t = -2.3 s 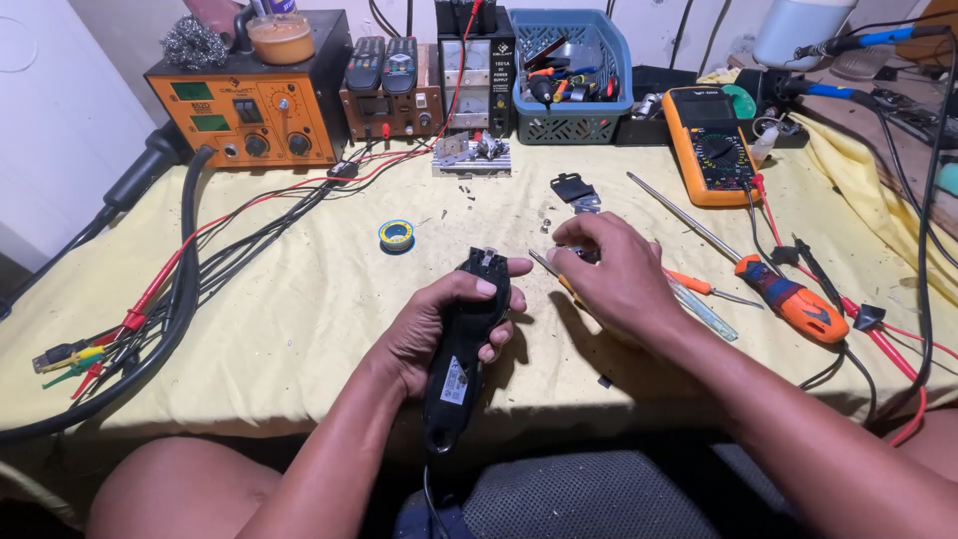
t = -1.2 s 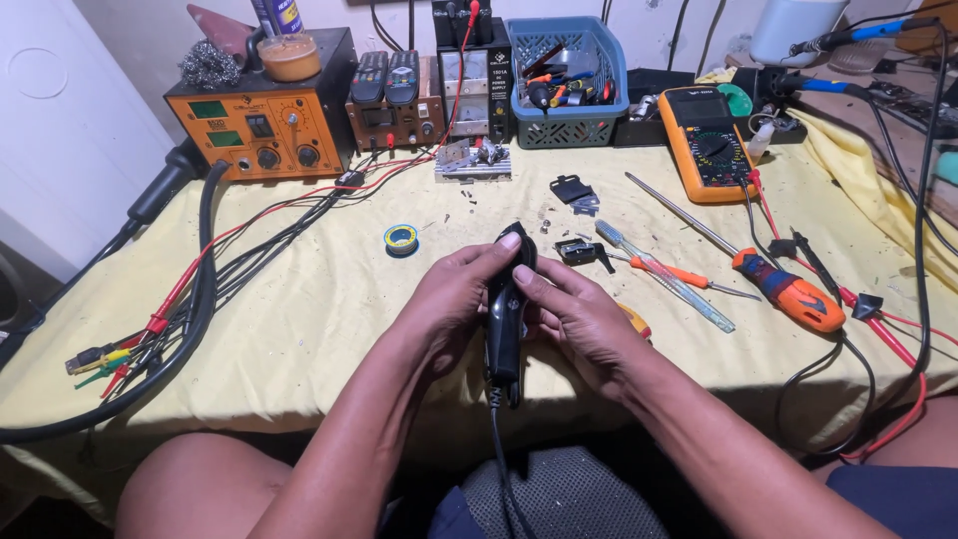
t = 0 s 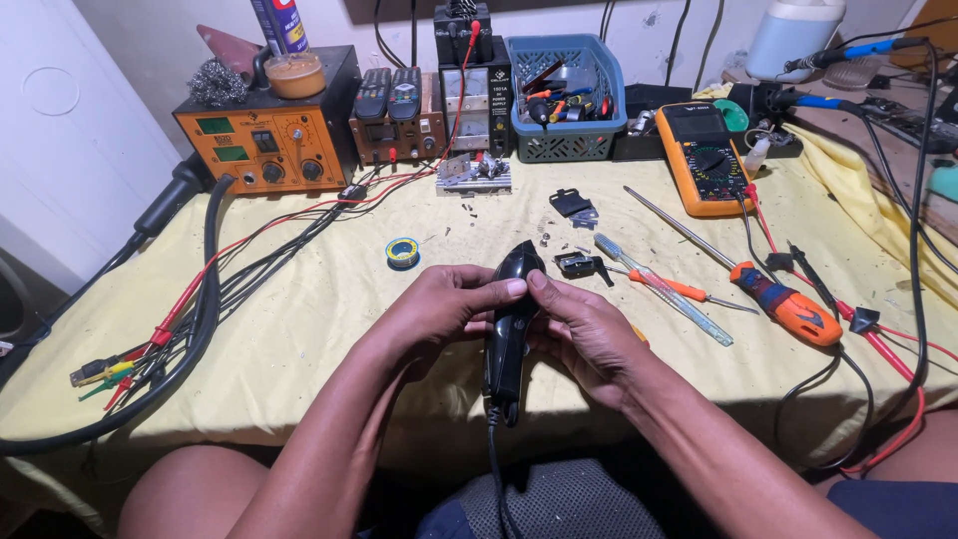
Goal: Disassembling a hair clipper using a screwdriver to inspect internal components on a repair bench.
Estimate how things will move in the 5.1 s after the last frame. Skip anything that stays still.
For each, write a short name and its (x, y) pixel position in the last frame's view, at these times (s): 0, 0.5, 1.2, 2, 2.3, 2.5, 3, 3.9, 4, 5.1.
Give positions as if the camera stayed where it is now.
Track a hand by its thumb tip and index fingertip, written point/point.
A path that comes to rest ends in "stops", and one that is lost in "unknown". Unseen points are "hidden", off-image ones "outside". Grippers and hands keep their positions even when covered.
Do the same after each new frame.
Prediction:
black hair clipper body: (509, 335) (507, 335) (516, 330) (529, 336) (526, 336) (525, 336) (518, 336) (477, 346) (475, 348) (487, 357)
black clipper cover: (506, 328) (506, 329) (522, 303) (539, 299) (536, 298) (535, 297) (525, 303) (483, 322) (483, 324) (500, 303)
yellow-handled screwdriver: (639, 334) hidden hidden hidden hidden hidden hidden (597, 307) (604, 288) (628, 255)
left hand: (533, 288)/(518, 285) (533, 288)/(519, 284) (555, 298)/(509, 256) (553, 300)/(535, 252) (556, 285)/(543, 240) (557, 289)/(540, 240) (572, 304)/(532, 266) (537, 319)/(496, 281) (533, 319)/(498, 276) (549, 334)/(516, 276)
right hand: (529, 274)/(510, 290) (529, 274)/(510, 285) (558, 275)/(538, 275) (571, 281)/(558, 288) (565, 272)/(544, 267) (561, 275)/(545, 268) (568, 283)/(553, 274) (603, 319)/(602, 307) (617, 298)/(606, 300) (649, 240)/(653, 249)

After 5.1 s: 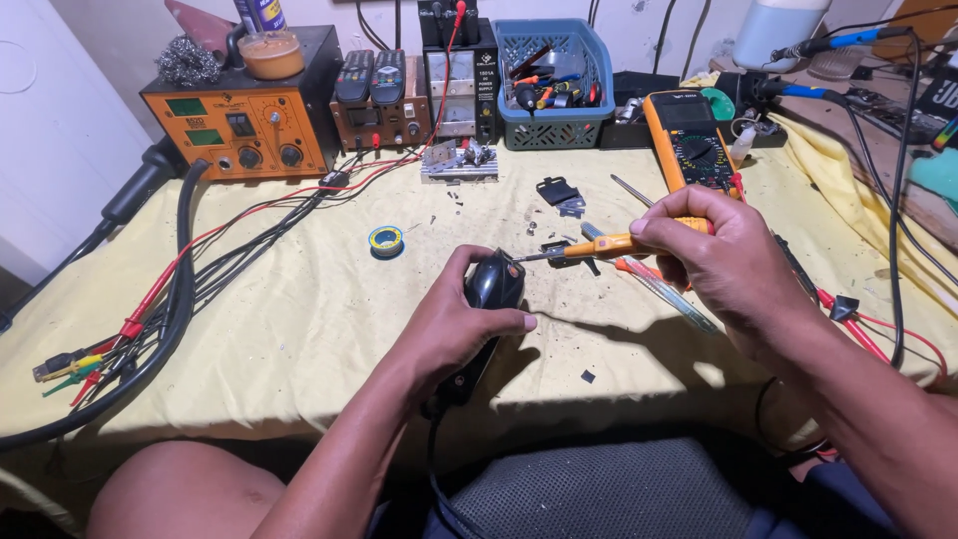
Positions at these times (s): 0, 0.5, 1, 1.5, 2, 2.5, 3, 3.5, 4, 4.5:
black hair clipper body: (473, 347) (487, 334) (492, 330) (496, 329) (510, 312) stops
yellow-handled screwdriver: (617, 243) (626, 250) (624, 253) (620, 259) (602, 296) (593, 297) (588, 302) (573, 292) (584, 300) (585, 296)
left hand: (535, 323)/(503, 265) (538, 329)/(510, 272) (534, 332)/(507, 272) (531, 337)/(508, 276) (508, 346)/(505, 276) (505, 343)/(503, 276) (498, 345)/(500, 277) stops
right hand: (637, 228)/(641, 236) (649, 234)/(655, 247) (640, 231)/(651, 248) (625, 233)/(629, 274) (610, 295)/(587, 298) (601, 299)/(576, 288) (602, 306)/(578, 295) (589, 308)/(571, 290) (593, 308)/(566, 288) (601, 293)/(591, 319)

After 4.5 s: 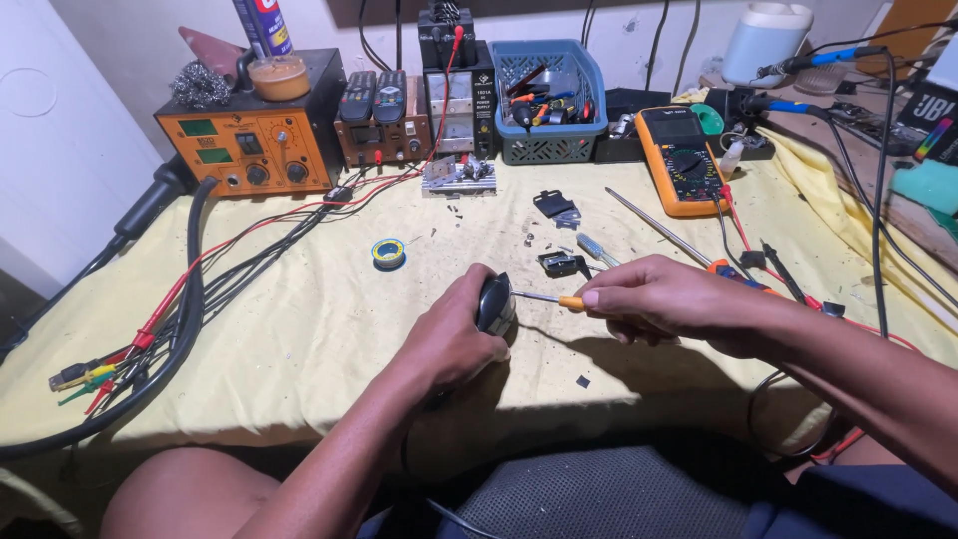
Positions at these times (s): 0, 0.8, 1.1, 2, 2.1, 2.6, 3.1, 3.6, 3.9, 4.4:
right hand: (593, 300)/(584, 325) (583, 302)/(578, 308) (596, 312)/(575, 295) (592, 303)/(591, 310) (590, 295)/(610, 329) (594, 296)/(567, 311) (596, 307)/(577, 291) (599, 309)/(574, 289) stops

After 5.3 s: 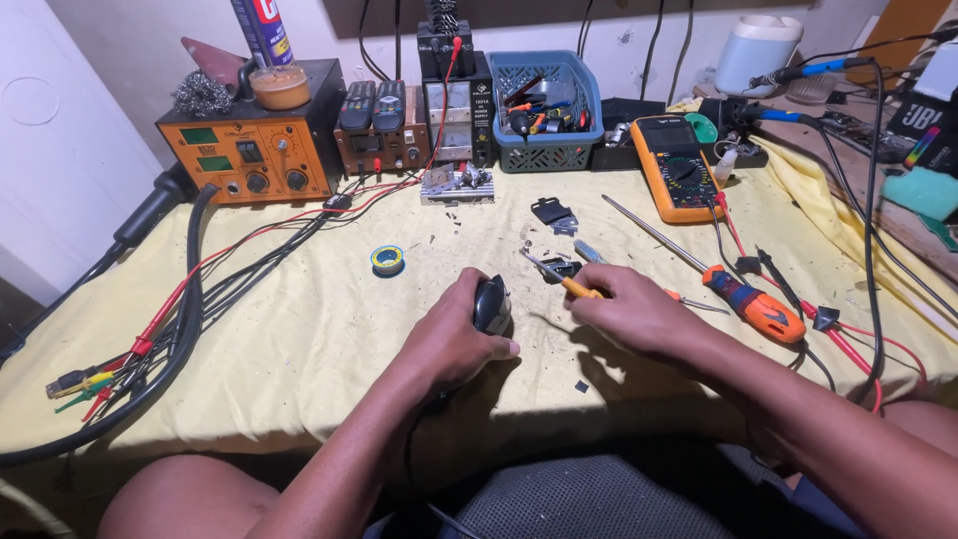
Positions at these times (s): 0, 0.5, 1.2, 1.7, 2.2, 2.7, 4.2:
black hair clipper body: (497, 319) (497, 320) (494, 320) (469, 345) (490, 325) (496, 329) (485, 322)
black clipper cover: (488, 307) (494, 311) (488, 309) (470, 336) (488, 317) (491, 315) (626, 264)
yellow-handled screwdriver: (581, 290) (551, 306) (566, 229) (558, 255) (574, 316) (598, 337) (598, 337)
left hand: (507, 352)/(487, 291) (510, 354)/(494, 290) (508, 357)/(486, 293) (519, 303)/(489, 277) (458, 280)/(496, 286) (452, 276)/(480, 268) (443, 281)/(506, 272)
right hand: (577, 317)/(570, 310) (508, 305)/(517, 306) (556, 258)/(569, 260) (565, 266)/(558, 279) (581, 327)/(565, 306) (489, 311)/(511, 307) (630, 269)/(643, 284)

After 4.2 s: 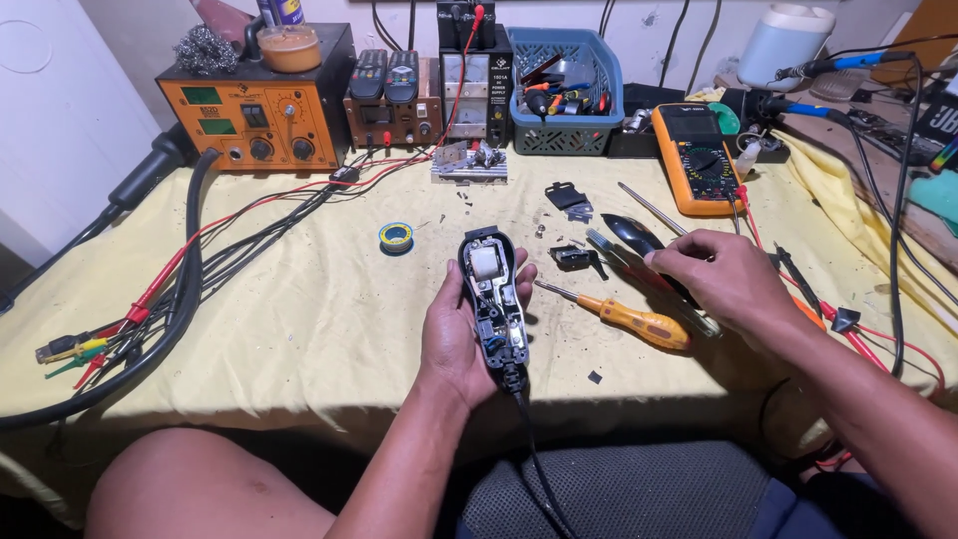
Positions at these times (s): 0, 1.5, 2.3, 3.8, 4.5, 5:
black clipper cover: (647, 250) (632, 280) (653, 294) stops
translucent blue toothbrush: (629, 262) (629, 262) (629, 262) (629, 262) (640, 251) (624, 207)
left hand: (454, 259)/(520, 253) (461, 253)/(528, 256) (461, 257)/(522, 254) (461, 256)/(522, 254) (478, 255)/(519, 263) (480, 251)/(521, 260)
right hand: (651, 256)/(661, 272) (651, 300)/(661, 274) (676, 268)/(672, 259) (669, 257)/(659, 263) (624, 255)/(623, 257) (610, 212)/(586, 198)

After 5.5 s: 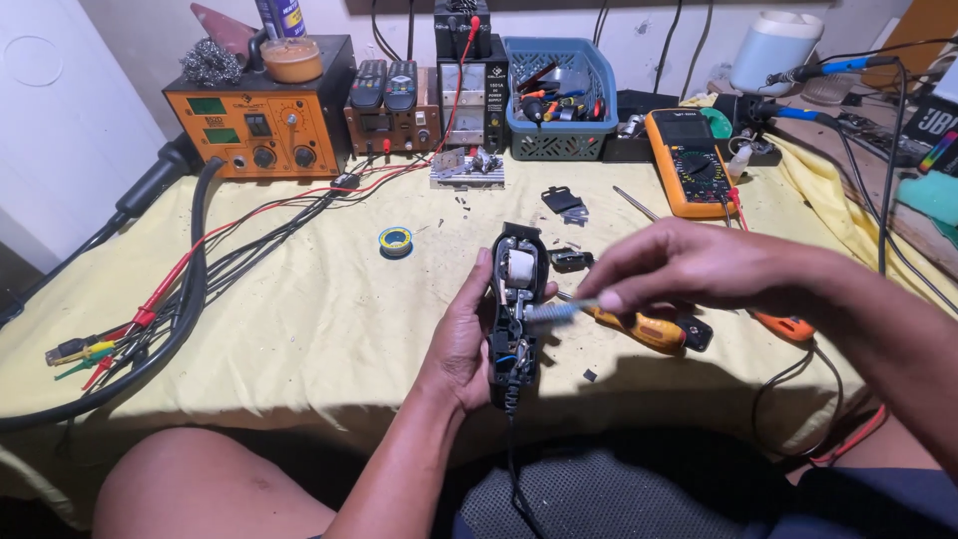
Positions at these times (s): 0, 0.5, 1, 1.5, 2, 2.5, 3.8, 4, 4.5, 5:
black hair clipper body: (516, 307) (521, 308) (527, 311) (530, 320) (528, 319) (533, 316) (523, 322) (525, 320) (537, 328) (532, 333)
translucent blue toothbrush: (591, 305) (601, 317) (602, 240) (580, 233) (633, 273) (633, 249) (599, 306) (606, 296) (591, 297) (568, 258)
left hand: (486, 248)/(540, 270) (493, 248)/(547, 268) (504, 255)/(541, 265) (509, 258)/(551, 259) (511, 262)/(543, 273) (516, 264)/(539, 260) (507, 261)/(544, 272) (510, 264)/(543, 278) (527, 264)/(548, 261) (519, 263)/(536, 240)
right hand: (606, 311)/(574, 311) (618, 322)/(585, 328) (574, 279)/(562, 253) (538, 259)/(535, 248) (593, 307)/(581, 305) (585, 271)/(581, 271) (620, 303)/(582, 309) (633, 296)/(595, 303) (614, 306)/(575, 301) (527, 291)/(538, 273)

